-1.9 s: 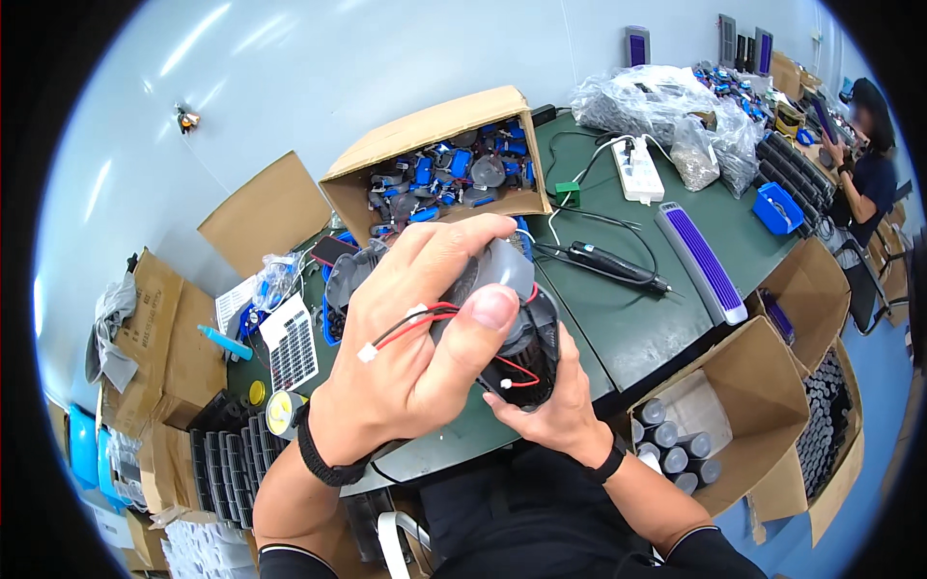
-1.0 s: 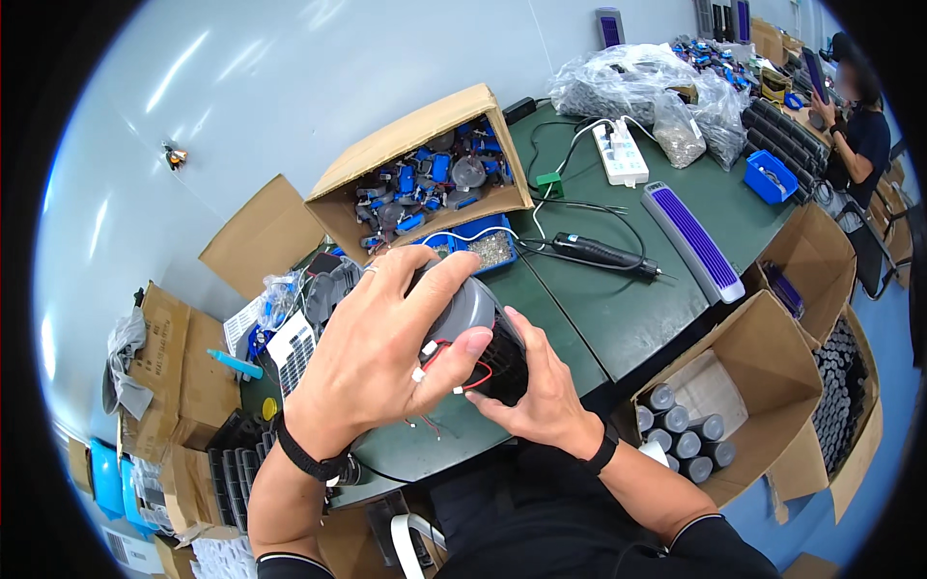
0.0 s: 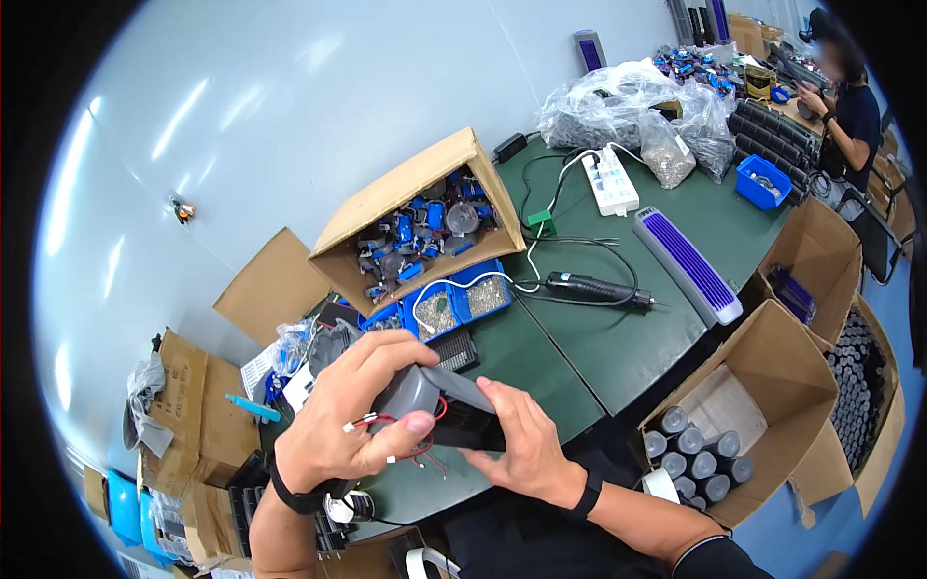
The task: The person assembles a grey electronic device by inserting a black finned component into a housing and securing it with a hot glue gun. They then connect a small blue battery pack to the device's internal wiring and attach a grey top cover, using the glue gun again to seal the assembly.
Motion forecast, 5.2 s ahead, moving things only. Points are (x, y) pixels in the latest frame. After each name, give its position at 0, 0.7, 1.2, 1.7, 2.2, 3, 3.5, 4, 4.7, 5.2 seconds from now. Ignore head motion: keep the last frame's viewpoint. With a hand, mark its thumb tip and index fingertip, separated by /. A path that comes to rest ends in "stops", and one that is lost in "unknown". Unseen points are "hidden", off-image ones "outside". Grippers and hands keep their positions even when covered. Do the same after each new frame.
grey tower fan housing: (456, 410) (448, 422) (430, 436) (432, 431) (464, 397) (462, 421) (483, 434) (498, 320) (481, 281) (481, 281)
grey cap with blue battery pack: (406, 400) (366, 424) (355, 447) (361, 455) (423, 344) (411, 391) (438, 323) (459, 271) (432, 226) (432, 226)
left hand: (428, 425)/(423, 359) (412, 473)/(391, 378) (415, 485)/(387, 406) (431, 488)/(397, 372) (460, 423)/(443, 309) (425, 330)/(439, 323) (464, 348)/(456, 356) (338, 384)/(317, 342) (413, 451)/(420, 412) (433, 455)/(439, 443)
right hand: (472, 445)/(484, 376) (462, 461)/(464, 399) (461, 469)/(457, 410) (465, 467)/(465, 404) (500, 441)/(471, 364) (518, 452)/(475, 410) (516, 459)/(482, 397) (502, 375)/(532, 295) (544, 321)/(561, 281) (557, 425)/(558, 416)

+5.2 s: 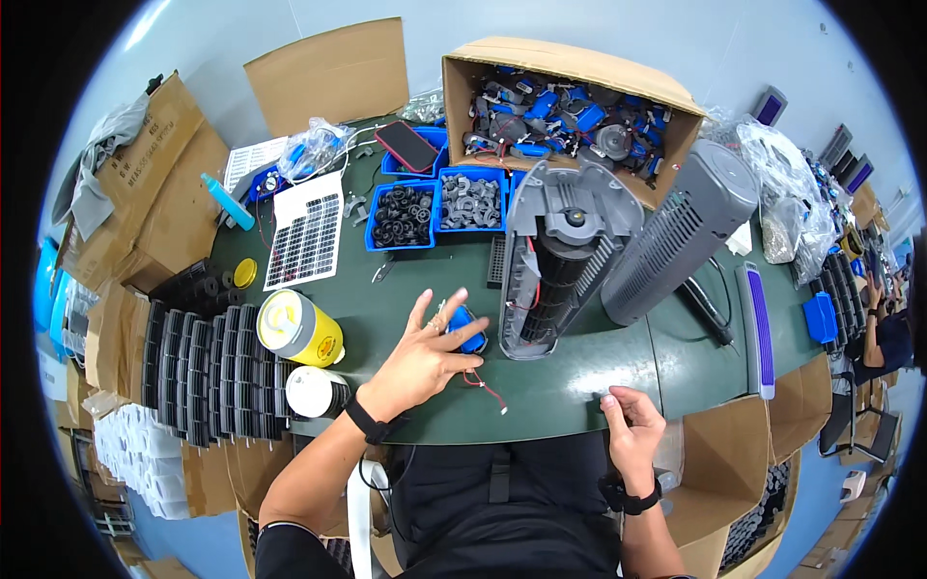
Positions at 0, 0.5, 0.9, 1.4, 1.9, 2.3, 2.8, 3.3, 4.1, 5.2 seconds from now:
grey cap with blue battery pack: (465, 330) (512, 412) (518, 417) (506, 433) (500, 418) (500, 416) (503, 420) (496, 428) stops
left hand: (461, 368)/(479, 359) (509, 420)/(512, 417) (499, 406)/(501, 401) (497, 388)/(542, 412) (493, 386)/(521, 393) (492, 390)/(524, 371) (494, 383)/(524, 393) (496, 398)/(522, 402) (493, 411)/(523, 392) (480, 402)/(511, 392)
right hand: (608, 400)/(611, 391) (496, 437)/(507, 403) (522, 436)/(513, 418) (536, 443)/(509, 425) (511, 470)/(547, 440) (519, 461)/(507, 442) (529, 437)/(533, 418) (529, 435)/(520, 432) (529, 423)/(520, 430) (523, 434)/(513, 433)

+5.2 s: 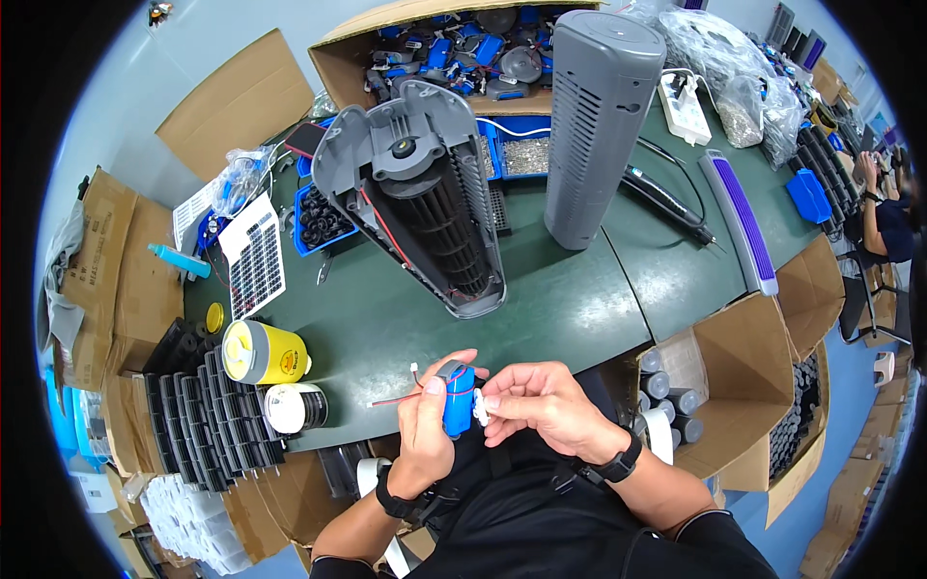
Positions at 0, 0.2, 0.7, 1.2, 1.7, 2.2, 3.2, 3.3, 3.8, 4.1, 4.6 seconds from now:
grey cap with blue battery pack: (458, 400) (453, 397) (461, 400) (466, 392) (440, 389) (440, 405) (422, 406) (424, 408) (423, 412) (420, 409) (382, 402)
left hand: (429, 376)/(468, 355) (423, 370)/(467, 354) (441, 385)/(465, 355) (440, 368)/(477, 354) (405, 357)/(461, 354) (414, 380)/(457, 361) (391, 374)/(442, 363) (393, 380)/(440, 364) (394, 387)/(440, 365) (389, 378)/(441, 363) (343, 364)/(412, 369)
right hand: (489, 398)/(481, 398) (485, 389)/(485, 387) (486, 384)/(484, 386) (497, 377)/(493, 378) (499, 392)/(496, 393) (467, 408)/(476, 415) (448, 414)/(457, 424) (449, 415)/(458, 427) (449, 408)/(465, 433) (452, 403)/(466, 426) (469, 321)/(535, 239)

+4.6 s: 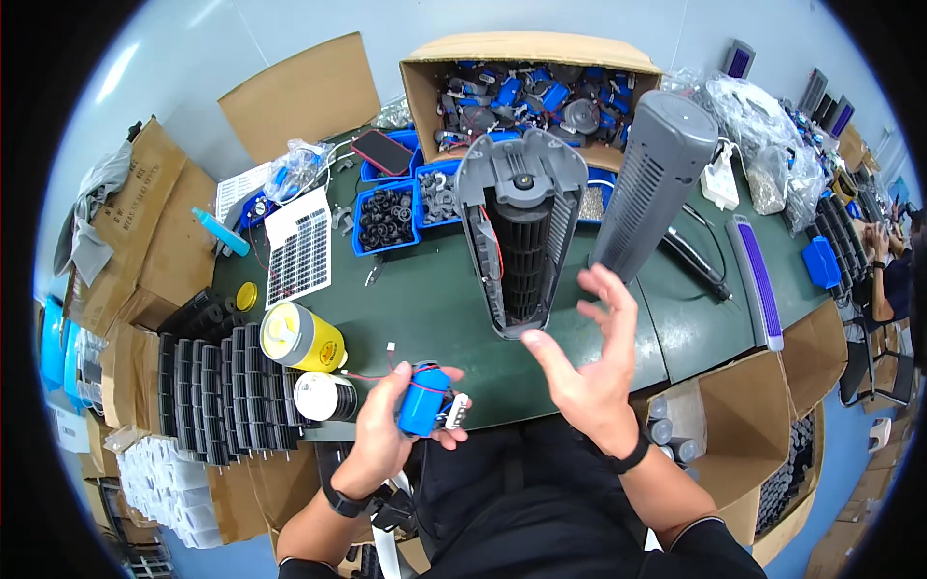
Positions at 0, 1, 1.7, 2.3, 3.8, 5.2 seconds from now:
grey tower fan housing: (652, 185) (652, 185) (652, 185) (652, 185) (649, 183) (549, 366)
grey tower fan housing: (521, 236) (520, 337) (556, 357) (541, 342) (470, 373) (473, 365)
grey cap with blue battery pack: (424, 401) (523, 252) (521, 291) (528, 286) hidden hidden
left hand: (397, 359)/(455, 376) (544, 300)/(557, 177) (528, 328)/(553, 218) (555, 327)/(542, 204) (487, 328)/(421, 285) (494, 330)/(438, 291)
right hand: (524, 338)/(591, 275) (472, 369)/(557, 282) (473, 368)/(550, 277) (475, 374)/(548, 274) (612, 234)/(680, 183) (689, 267)/(701, 245)

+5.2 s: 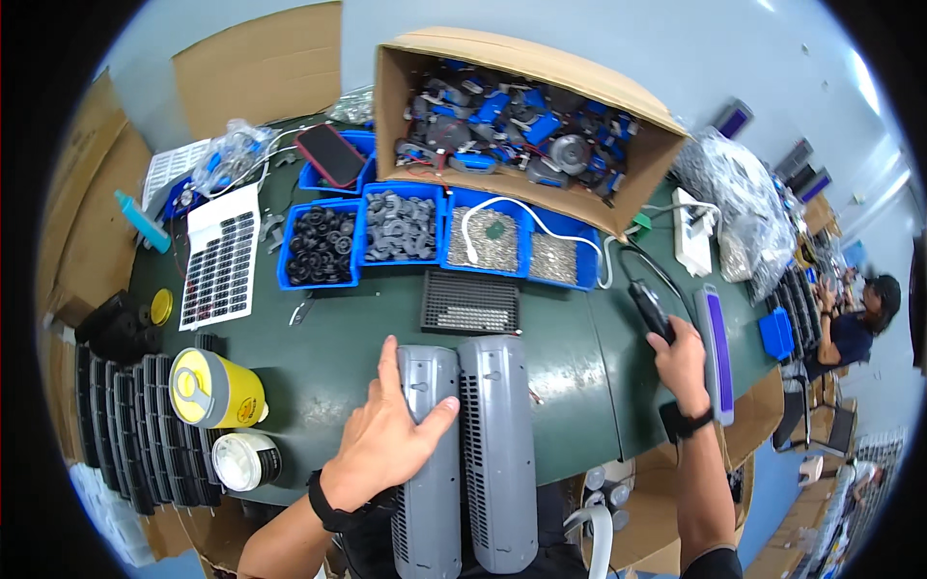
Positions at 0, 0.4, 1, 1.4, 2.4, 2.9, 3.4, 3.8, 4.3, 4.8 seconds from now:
grey tower fan housing: (427, 460) (430, 447) (433, 432) (433, 435) (433, 446) (432, 451) (433, 448) (443, 452) stops
black electric screwdriver: (656, 318) (664, 251) (506, 219) (496, 230) (557, 234) (544, 264) (570, 218) (509, 231) (493, 232) (537, 189)
left hand: (446, 405)/(380, 344) (461, 402)/(392, 340) (466, 399)/(401, 333) (468, 401)/(399, 343) (468, 396)/(404, 335) (471, 400)/(408, 342) (468, 403)/(406, 333) (481, 463)/(407, 370) (481, 464)/(409, 379) (484, 458)/(404, 383)
right hand: (656, 337)/(671, 316) (665, 215)/(649, 190) (449, 248)/(449, 211) (417, 256)/(439, 229) (426, 263)/(466, 216) (400, 319)/(435, 265) (418, 281)/(460, 207) (440, 251)/(452, 225) (419, 262)/(441, 241) (511, 137)/(486, 152)

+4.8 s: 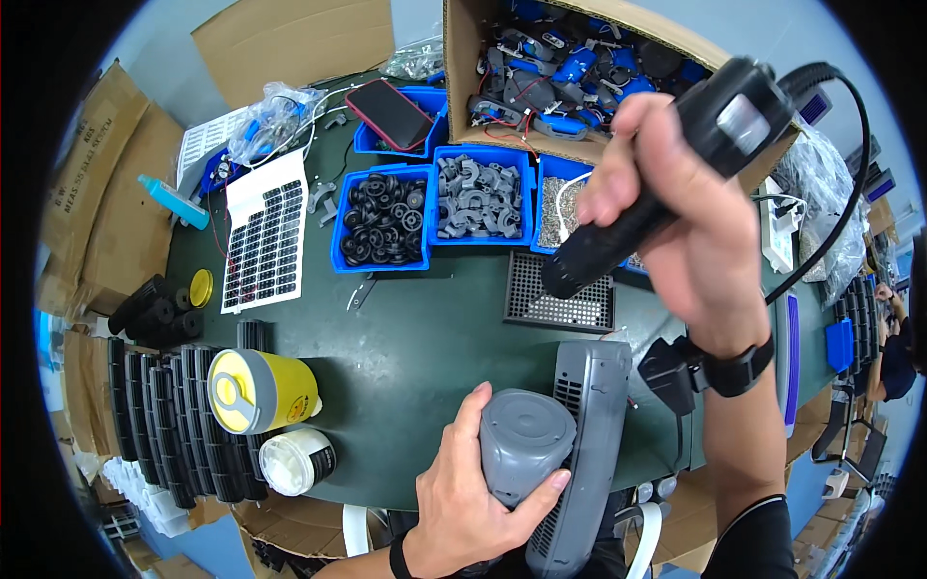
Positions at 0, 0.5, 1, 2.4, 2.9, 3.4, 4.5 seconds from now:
grey tower fan housing: (520, 463) (520, 464) (516, 467) (516, 462) (511, 464) (509, 466) (303, 217)
grey cap with blue battery pack: (527, 421) (527, 424) (523, 428) (524, 423) (520, 421) (518, 425) (196, 129)
black electric screwdriver: (666, 177) (574, 226) (539, 233) (672, 200) (630, 243) (596, 248) (626, 209)
left hand: (562, 475)/(480, 391) (553, 472)/(477, 391) (556, 476)/(478, 394) (552, 475)/(480, 391) (552, 476)/(472, 393) (540, 475)/(472, 392) (279, 203)/(183, 149)
right hand: (656, 110)/(609, 123) (566, 89)/(537, 160) (504, 119)/(492, 188) (641, 154)/(595, 157) (630, 114)/(592, 175) (559, 135)/(551, 204) (583, 187)/(577, 195)

